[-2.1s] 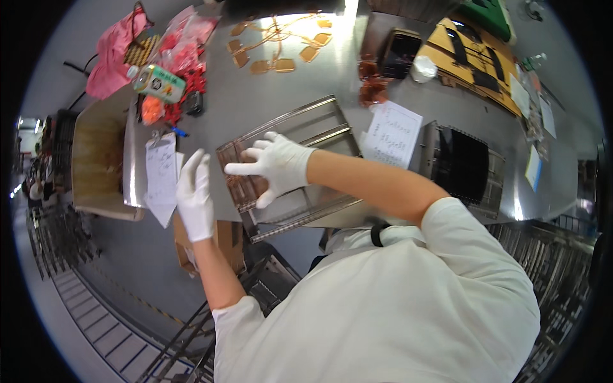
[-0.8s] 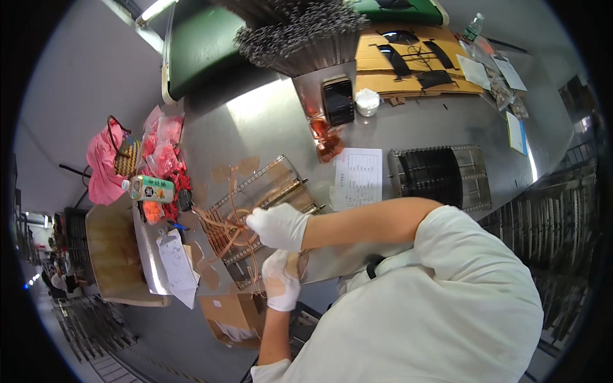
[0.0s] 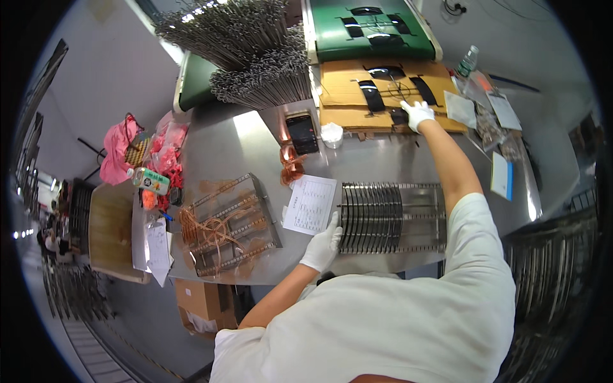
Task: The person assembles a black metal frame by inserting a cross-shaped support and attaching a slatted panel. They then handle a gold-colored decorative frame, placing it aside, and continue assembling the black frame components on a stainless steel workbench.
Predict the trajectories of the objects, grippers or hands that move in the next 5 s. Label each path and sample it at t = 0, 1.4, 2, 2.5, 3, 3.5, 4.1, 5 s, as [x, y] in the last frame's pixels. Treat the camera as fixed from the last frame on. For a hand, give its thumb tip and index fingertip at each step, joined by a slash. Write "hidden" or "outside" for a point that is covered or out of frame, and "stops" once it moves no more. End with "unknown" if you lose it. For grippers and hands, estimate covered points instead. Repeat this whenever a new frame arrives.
black cross-and-ring lens sprue: [396, 91] [303, 164] [304, 169] [362, 200] [320, 190] [330, 199] [380, 230] [335, 232]
curved black visor lens: [402, 116] [418, 200] [404, 219] hidden hidden hidden hidden hidden
curved black visor lens: hidden [350, 123] [345, 122] [417, 167] [415, 198] [412, 206] hidden hidden
curved black visor lens: hidden [237, 104] [252, 110] [325, 112] [321, 109] [325, 116] [394, 156] [413, 203]
curved black visor lens: hidden [253, 243] [276, 228] [292, 216] [250, 209] [260, 225] [308, 195] [292, 164]
left hand: [339, 232]/[334, 212] [326, 182]/[293, 114] [287, 158]/[307, 121] [349, 166]/[369, 148] [303, 198]/[333, 140] [320, 210]/[345, 149] [371, 217]/[398, 203] [308, 193]/[361, 222]
right hand: [414, 119]/[403, 103] [418, 211]/[411, 199] [392, 217]/[397, 204] [397, 207]/[419, 168] [416, 207]/[409, 205] [409, 208]/[402, 209] [406, 212]/[425, 166] [411, 209]/[403, 216]

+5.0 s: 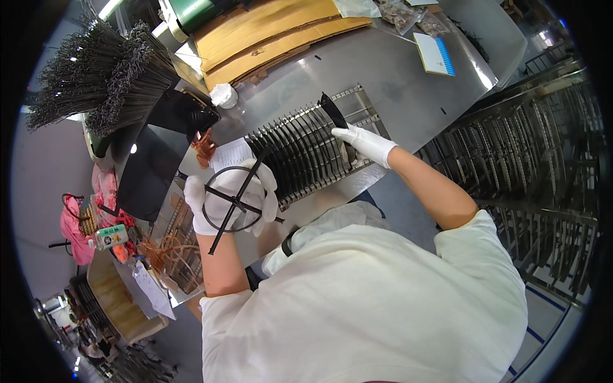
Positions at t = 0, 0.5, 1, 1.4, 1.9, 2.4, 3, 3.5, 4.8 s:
black cross-and-ring lens sprue: [236, 201] [296, 202] [62, 194] hidden hidden hidden hidden hidden hidden
black cross-and-ring lens sprue: outside outside outside outside outside [238, 5] [301, 75] [154, 116] [205, 139]
curved black visor lens: [155, 163] [282, 117] [349, 113] [339, 125] hidden hidden hidden hidden hidden
curved black visor lens: hidden hidden hidden hidden [269, 2] [263, 34] [307, 59] [357, 96] hidden
curved black visor lens: hidden hidden hidden hidden hidden hidden hidden [204, 39] [357, 106]
curved black visor lens: hidden hidden hidden hidden hidden hidden hidden [81, 87] [151, 63]
curved black visor lens: hidden hidden hidden hidden hidden hidden hidden [131, 223] [126, 197]
left hand: [181, 181]/[267, 173] [307, 169]/[320, 208] [57, 204]/[62, 121] [329, 78]/[312, 48] [364, 153]/[348, 104] [367, 154]/[349, 105] [358, 83]/[325, 24] [165, 128]/[132, 71] [171, 157]/[202, 84]
right hand: [334, 127]/[333, 138] [321, 139]/[294, 93] [351, 112]/[343, 126] [336, 137]/[340, 111] [267, 28]/[264, 12] [280, 43]/[274, 27] [351, 104]/[346, 68] [367, 107]/[358, 93] [358, 104]/[357, 135]

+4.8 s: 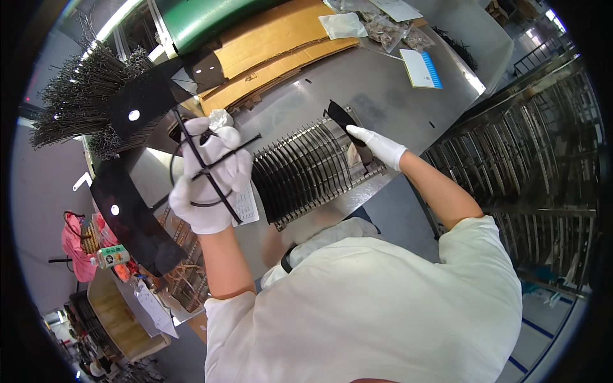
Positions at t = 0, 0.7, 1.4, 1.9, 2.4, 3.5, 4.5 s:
black cross-and-ring lens sprue: [206, 169] [282, 188] [243, 188] [268, 180] [270, 177] hidden hidden
curved black visor lens: [153, 96] [301, 101] [349, 137] [351, 135] [348, 140] hidden hidden
curved black visor lens: [134, 218] [182, 151] [163, 141] [187, 136] [192, 133] [355, 132] hidden
left hand: [175, 183]/[201, 114] [207, 155]/[302, 155] [179, 160]/[275, 169] [217, 138]/[294, 164] [224, 131]/[296, 159] outside [277, 203]/[264, 186]
right hand: [347, 125]/[348, 155] [317, 135]/[310, 99] [346, 142]/[343, 146] [354, 132]/[350, 129] [341, 135]/[346, 118] [345, 134]/[350, 143] [371, 136]/[370, 123]

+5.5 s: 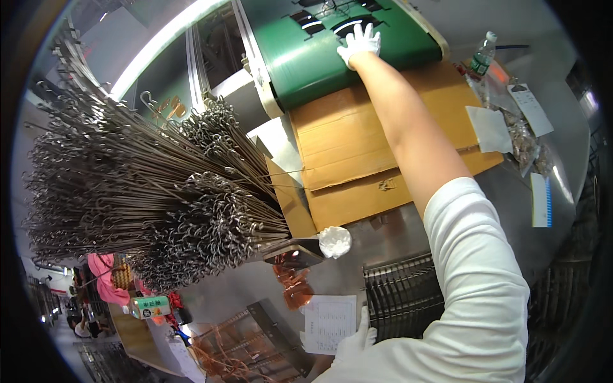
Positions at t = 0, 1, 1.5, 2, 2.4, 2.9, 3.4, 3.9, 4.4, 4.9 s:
black cross-and-ring lens sprue: [335, 11] [344, 81] outside outside outside outside outside outside outside outside
curved black visor lens: hidden hidden outside [470, 297] [470, 272] hidden hidden hidden hidden hidden
curved black visor lens: hidden hidden hidden hidden outside [504, 347] [482, 272] hidden hidden hidden
curved black visor lens: hidden hidden hidden hidden hidden outside outside [487, 345] [489, 274] [492, 297]
curved black visor lens: hidden hidden hidden outside outside outside outside outside outside [401, 364]
left hand: [373, 334]/[361, 308] [379, 317]/[366, 295] [448, 375]/[446, 317] outside/[500, 374] outside outside/[458, 382] outside outside/[460, 355] outside [431, 366]/[448, 370]
right hand: [341, 48]/[352, 34] [394, 102]/[384, 87] [485, 363]/[477, 374] [479, 331]/[485, 292] [472, 276]/[458, 283] [475, 349]/[521, 311] [485, 278]/[470, 278] [483, 329]/[536, 297] [494, 283]/[480, 280] [482, 298]/[507, 259]

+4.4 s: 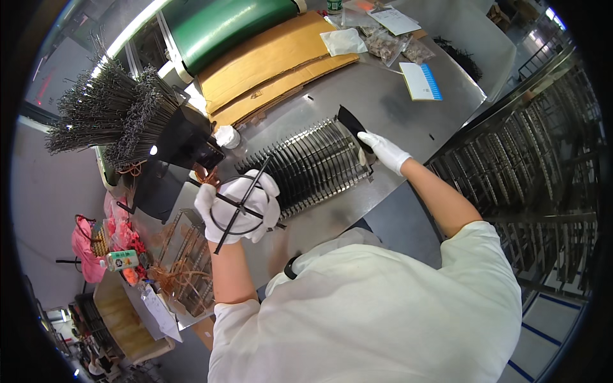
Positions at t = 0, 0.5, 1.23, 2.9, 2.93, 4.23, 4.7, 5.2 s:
black cross-and-ring lens sprue: [240, 206] [282, 192] hidden hidden hidden hidden hidden hidden
slotted metal rack of black lenses: [308, 169] [308, 169] [308, 169] [308, 169] [308, 169] [337, 164] [351, 162] [342, 168]
curved black visor lens: [172, 163] [226, 143] [356, 130] hidden hidden hidden hidden hidden
left hand: [185, 188]/[263, 192] [259, 153]/[312, 189] [152, 82]/[135, 64] [207, 209]/[206, 188] [200, 210]/[198, 188] [94, 127]/[91, 127] [79, 133]/[73, 129] [68, 132]/[65, 131]
right hand: [360, 133]/[354, 141] [341, 139]/[346, 101] [355, 127]/[353, 150] [350, 131]/[356, 109] [349, 130]/[355, 106] [393, 177]/[397, 165] [414, 185]/[408, 165] [428, 145]/[423, 124]

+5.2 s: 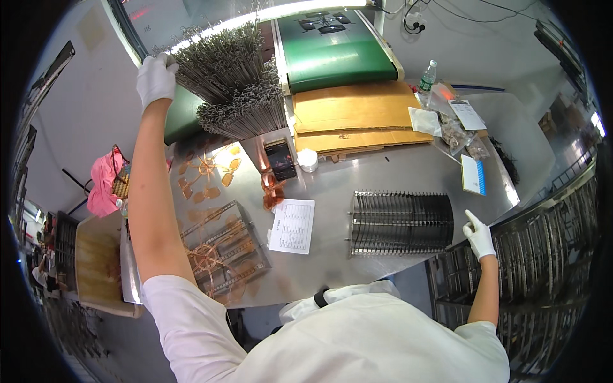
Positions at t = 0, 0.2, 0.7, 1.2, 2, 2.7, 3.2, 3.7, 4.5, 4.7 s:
thin hooked metal rod: hidden [143, 86] [255, 170] [329, 196] [329, 196] [355, 200] [379, 201] hidden hidden hidden
left hand: [172, 63]/[168, 60] [126, 50]/[128, 46] [228, 157]/[232, 156] [311, 189]/[311, 189] [296, 183]/[302, 183] [308, 188]/[312, 189] [340, 194]/[335, 198] [241, 110]/[229, 107] [212, 111]/[208, 111] [204, 98]/[201, 96]
right hand: [466, 229]/[467, 211] [466, 223]/[467, 205] [389, 209]/[379, 188] [371, 216]/[357, 192] [377, 215]/[366, 189] [416, 213]/[406, 189] [416, 206]/[408, 186] [408, 240]/[399, 216] [379, 241]/[364, 219] [378, 241]/[363, 219]

